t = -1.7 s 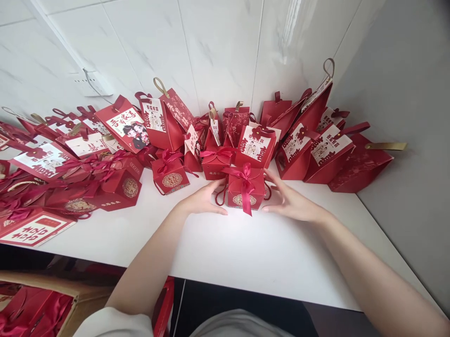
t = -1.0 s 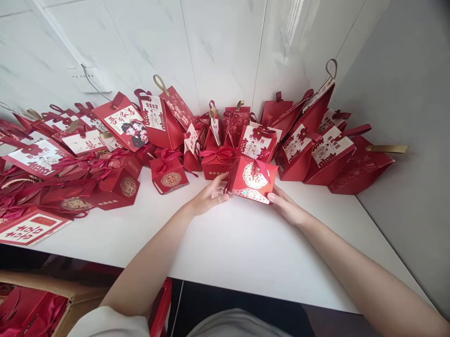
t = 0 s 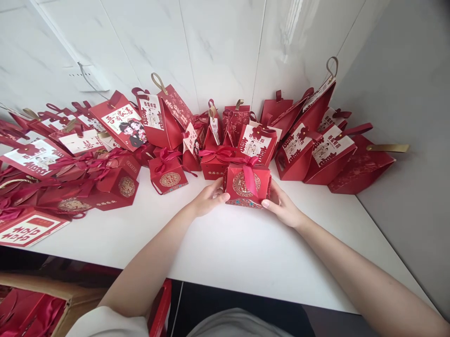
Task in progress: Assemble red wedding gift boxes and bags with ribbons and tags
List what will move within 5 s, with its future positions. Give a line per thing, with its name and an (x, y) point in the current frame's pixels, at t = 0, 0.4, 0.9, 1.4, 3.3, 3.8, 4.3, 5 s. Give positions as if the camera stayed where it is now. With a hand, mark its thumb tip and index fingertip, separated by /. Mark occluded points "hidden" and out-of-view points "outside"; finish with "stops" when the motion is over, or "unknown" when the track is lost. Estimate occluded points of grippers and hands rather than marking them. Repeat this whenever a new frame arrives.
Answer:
red gift box with ribbon bow and cord handles: (247, 185) (247, 186) (247, 185) (247, 185) (234, 186) (241, 200) (269, 175) (256, 194)
left hand: (229, 196)/(233, 184) (229, 194)/(233, 185) (229, 194)/(235, 182) (229, 193)/(233, 185) (205, 177)/(222, 175) (221, 178)/(239, 186) (222, 180)/(237, 188) (251, 234)/(223, 169)
right hand: (261, 200)/(256, 174) (261, 199)/(255, 176) (261, 199)/(255, 176) (260, 199)/(254, 178) (267, 191)/(256, 181) (261, 208)/(259, 173) (298, 171)/(269, 168) (269, 182)/(246, 189)

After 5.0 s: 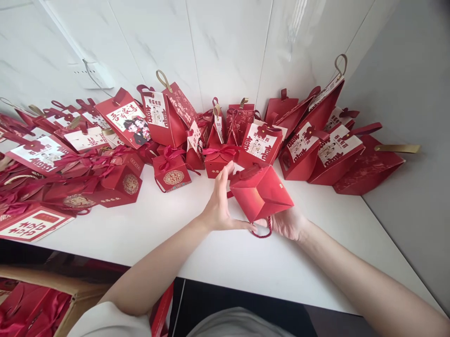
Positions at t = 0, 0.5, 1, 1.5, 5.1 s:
red gift box with ribbon bow and cord handles: (260, 193) (259, 191) (263, 178) (245, 184) outside
left hand: (256, 233)/(228, 167) (255, 228)/(249, 196) (239, 197)/(239, 174) (222, 172)/(225, 166) outside
right hand: (274, 181)/(250, 188) (271, 185)/(245, 194) (279, 179)/(265, 169) (261, 199)/(264, 169) unknown

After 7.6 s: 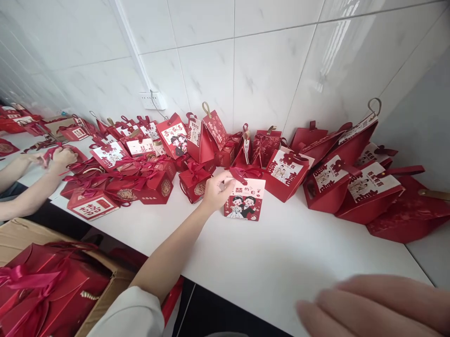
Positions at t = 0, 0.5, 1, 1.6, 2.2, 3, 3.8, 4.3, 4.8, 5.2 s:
left hand: (234, 183)/(237, 182) (243, 186)/(240, 187) (236, 181)/(234, 171) (236, 180)/(233, 163) (240, 185)/(231, 173) (251, 196)/(248, 190) (250, 192)/(243, 188) (243, 184)/(242, 183) (244, 186)/(241, 187) (241, 185)/(240, 187)

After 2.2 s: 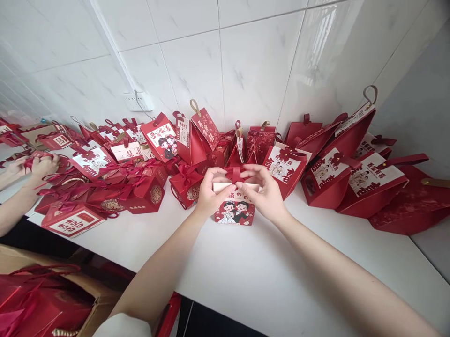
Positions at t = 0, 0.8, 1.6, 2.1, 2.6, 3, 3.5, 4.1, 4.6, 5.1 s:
bride-and-groom gift box with cream flap: (235, 203) (246, 210) (243, 209) (243, 207) (242, 207) (240, 207) (240, 207) (244, 202) (249, 199) (259, 193)
left hand: (235, 187)/(225, 175) (248, 199)/(245, 192) (247, 195)/(239, 190) (239, 187)/(238, 185) (239, 189)/(237, 190) (237, 188)/(236, 190) (238, 189)/(234, 189) (239, 189)/(236, 186) (244, 215)/(244, 200) (249, 200)/(240, 190)
right hand: (241, 185)/(243, 172) (246, 175)/(247, 181) (244, 177)/(244, 182) (246, 186)/(248, 191) (243, 189)/(246, 192) (241, 188)/(247, 193) (244, 188)/(248, 192) (249, 186)/(250, 187) (263, 207)/(268, 205) (275, 201)/(272, 209)

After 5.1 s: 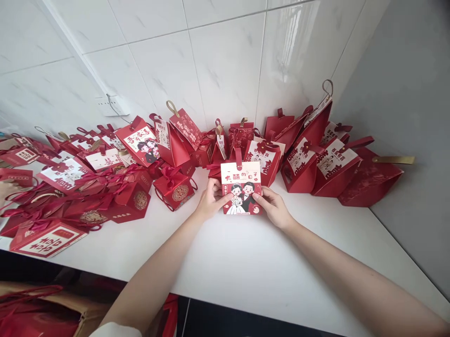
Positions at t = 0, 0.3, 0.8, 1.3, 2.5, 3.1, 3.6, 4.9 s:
bride-and-groom gift box with cream flap: (241, 188) (244, 188) (244, 188) (247, 201) (241, 197) (243, 184) (242, 184) (243, 198)
small red box with bow and gold emblem: (217, 172) (217, 172) (217, 172) (217, 172) (199, 172) stops
left hand: (232, 196)/(223, 187) (230, 190)/(236, 189) (230, 192)/(236, 191) (236, 206)/(238, 189) (215, 183)/(213, 183) (227, 186)/(229, 183) (228, 189)/(236, 189) (226, 189)/(229, 206)
right hand: (255, 194)/(255, 201) (260, 189)/(262, 199) (259, 190)/(257, 195) (257, 202)/(250, 185) (249, 198)/(247, 191) (257, 191)/(258, 193) (259, 189)/(257, 192) (255, 197)/(251, 207)

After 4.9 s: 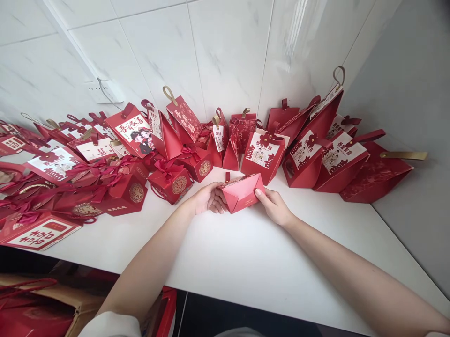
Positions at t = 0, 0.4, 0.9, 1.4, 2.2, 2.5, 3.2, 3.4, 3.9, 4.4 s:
bride-and-groom gift box with cream flap: (243, 192) (243, 193) (241, 189) (241, 189) (242, 189) (242, 189) (234, 180) (239, 184) (241, 189) (231, 187)
left hand: (225, 183)/(229, 200) (227, 181)/(232, 201) (229, 187)/(235, 197) (231, 197)/(235, 194) (231, 188)/(238, 195) (231, 188)/(237, 197) (222, 182)/(229, 201) (219, 175)/(232, 210) (228, 185)/(229, 185) (219, 180)/(220, 178)
right hand: (256, 191)/(251, 202) (249, 200)/(247, 195) (246, 200)/(251, 184) (247, 200)/(252, 185) (251, 194)/(253, 184) (250, 193)/(254, 185) (255, 187)/(250, 193) (267, 180)/(254, 184) (251, 204)/(262, 179) (243, 202)/(242, 197)

